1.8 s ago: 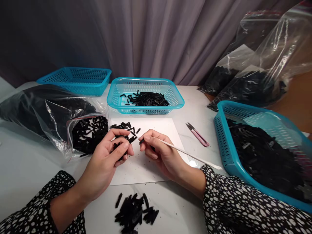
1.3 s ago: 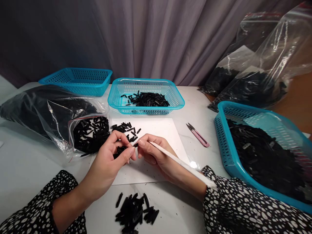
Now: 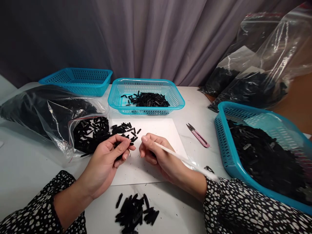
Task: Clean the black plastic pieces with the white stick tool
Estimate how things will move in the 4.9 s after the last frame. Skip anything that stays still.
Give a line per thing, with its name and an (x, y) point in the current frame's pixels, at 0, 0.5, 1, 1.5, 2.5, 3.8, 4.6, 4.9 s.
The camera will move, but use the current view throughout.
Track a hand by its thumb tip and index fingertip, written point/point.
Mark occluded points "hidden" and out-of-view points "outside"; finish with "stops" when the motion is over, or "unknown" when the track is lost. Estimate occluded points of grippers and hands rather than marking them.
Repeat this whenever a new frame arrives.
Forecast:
white stick tool: (184, 160) (186, 162) (186, 162) (186, 164) (160, 186) (185, 156) (186, 171) (192, 151)
left hand: (134, 138)/(130, 145) (130, 134)/(132, 142) (132, 136)/(129, 139) (136, 142)/(127, 143) (131, 147)/(127, 149) (132, 145)/(130, 145) (133, 138)/(133, 135) (134, 139)/(131, 141)
right hand: (141, 136)/(144, 150) (139, 141)/(141, 150) (140, 141)/(137, 140) (140, 142)/(136, 140) (137, 149)/(135, 152) (143, 133)/(145, 146) (139, 140)/(137, 139) (149, 136)/(148, 144)

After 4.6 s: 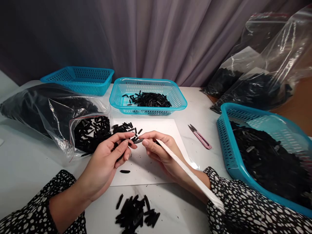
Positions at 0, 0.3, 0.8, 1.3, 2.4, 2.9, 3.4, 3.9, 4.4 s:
white stick tool: (189, 173) (195, 152) (162, 183) (184, 187) (195, 147) (190, 161) (190, 161) (189, 162) (196, 150)
handful of black plastic pieces: (117, 151) (119, 153) (122, 158) (117, 151) (115, 151) (121, 155) (120, 154) (120, 157) (121, 157)
left hand: (134, 138)/(134, 135) (136, 139)/(132, 141) (136, 139)/(134, 147) (136, 138)/(134, 140) (135, 139)/(131, 145) (131, 138)/(136, 139) (134, 136)/(133, 139) (133, 140)/(134, 137) (134, 140)/(135, 137)
right hand: (141, 140)/(139, 139) (151, 136)/(150, 144) (137, 146)/(132, 146) (139, 141)/(139, 147) (150, 131)/(150, 142) (143, 137)/(147, 148) (142, 139)/(139, 139) (142, 140)/(140, 141) (150, 134)/(149, 145)

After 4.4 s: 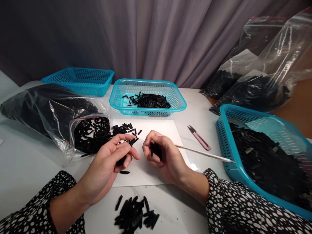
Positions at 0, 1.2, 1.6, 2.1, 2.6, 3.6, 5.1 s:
white stick tool: (195, 151) (188, 158) (176, 178) (180, 183) (184, 184) (190, 153) (186, 165)
handful of black plastic pieces: (121, 158) (117, 151) (118, 151) (118, 151) (114, 149) (115, 149) (121, 151)
small bunch of black plastic pieces: (156, 150) (156, 157) hidden hidden hidden (156, 150) hidden
left hand: (133, 140)/(135, 138) (135, 138)/(133, 148) (137, 141)/(132, 144) (140, 146)/(132, 149) (132, 137)/(128, 146) (136, 142)/(127, 146) (134, 141)/(133, 138)
right hand: (150, 135)/(149, 145) (143, 140)/(139, 143) (134, 148)/(134, 147) (136, 144)/(135, 150) (139, 141)/(136, 144) (147, 137)/(146, 139) (142, 140)/(139, 141)

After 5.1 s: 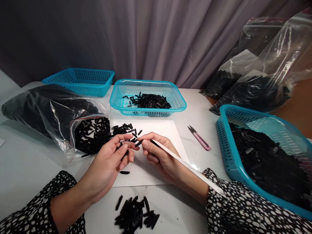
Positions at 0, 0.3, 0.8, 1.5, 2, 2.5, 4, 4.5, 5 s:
white stick tool: (186, 165) (191, 150) (176, 180) (190, 166) (191, 162) (190, 160) (187, 174) (187, 168) (188, 167)
handful of black plastic pieces: (121, 151) (120, 151) (123, 157) (124, 151) (118, 149) (122, 149) (118, 147) (117, 150) (119, 144)
small bunch of black plastic pieces: hidden (155, 152) hidden hidden (156, 157) (156, 157) hidden (152, 158) (155, 157)
left hand: (134, 141)/(133, 138) (135, 139)/(134, 139) (138, 154)/(133, 133) (133, 148)/(137, 144) (135, 139)/(128, 152) (137, 143)/(134, 141) (134, 140)/(130, 147) (137, 144)/(132, 152) (131, 138)/(130, 130)
right hand: (142, 141)/(139, 141) (147, 135)/(148, 147) (133, 148)/(135, 154) (143, 140)/(138, 141) (143, 140)/(137, 140) (145, 139)/(140, 141) (140, 144)/(138, 142) (140, 142)/(140, 147) (142, 140)/(139, 140)

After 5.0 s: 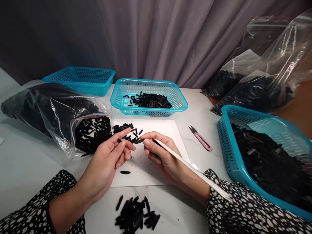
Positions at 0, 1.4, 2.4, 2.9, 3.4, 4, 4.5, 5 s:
white stick tool: (190, 168) (189, 163) (182, 165) (189, 169) (191, 203) (177, 191) (193, 160) (191, 160)
left hand: (132, 138)/(131, 130) (136, 151)/(139, 138) (134, 139)/(135, 138) (132, 150)/(133, 138) (127, 138)/(129, 130) (136, 162)/(128, 121) (130, 149)/(137, 144) (129, 164)/(125, 173)
right hand: (143, 140)/(140, 139) (143, 139)/(138, 140) (139, 142)/(140, 151) (142, 139)/(143, 145) (135, 209)/(134, 208) (132, 154)/(130, 161) (145, 136)/(148, 148) (146, 136)/(139, 137)

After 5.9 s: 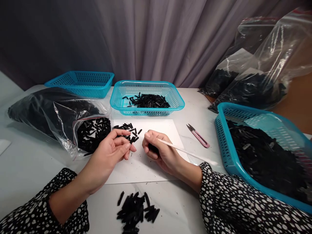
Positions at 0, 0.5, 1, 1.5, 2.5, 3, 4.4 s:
white stick tool: (184, 151) (180, 163) (185, 167) (186, 163) (180, 158) (183, 176) (178, 168)
small bunch of black plastic pieces: (154, 150) (151, 155) (152, 154) (153, 153) (150, 156) hidden hidden
left hand: (133, 142)/(130, 135) (135, 143)/(132, 136) (134, 148)/(134, 136) (130, 153)/(139, 147) (138, 143)/(132, 138) (138, 147)/(136, 141) (132, 148)/(126, 152)
right hand: (145, 133)/(148, 145) (136, 141)/(138, 149) (139, 138)/(144, 147) (141, 136)/(138, 141) (138, 140)/(141, 149) (136, 145)/(141, 154) (135, 143)/(139, 149)

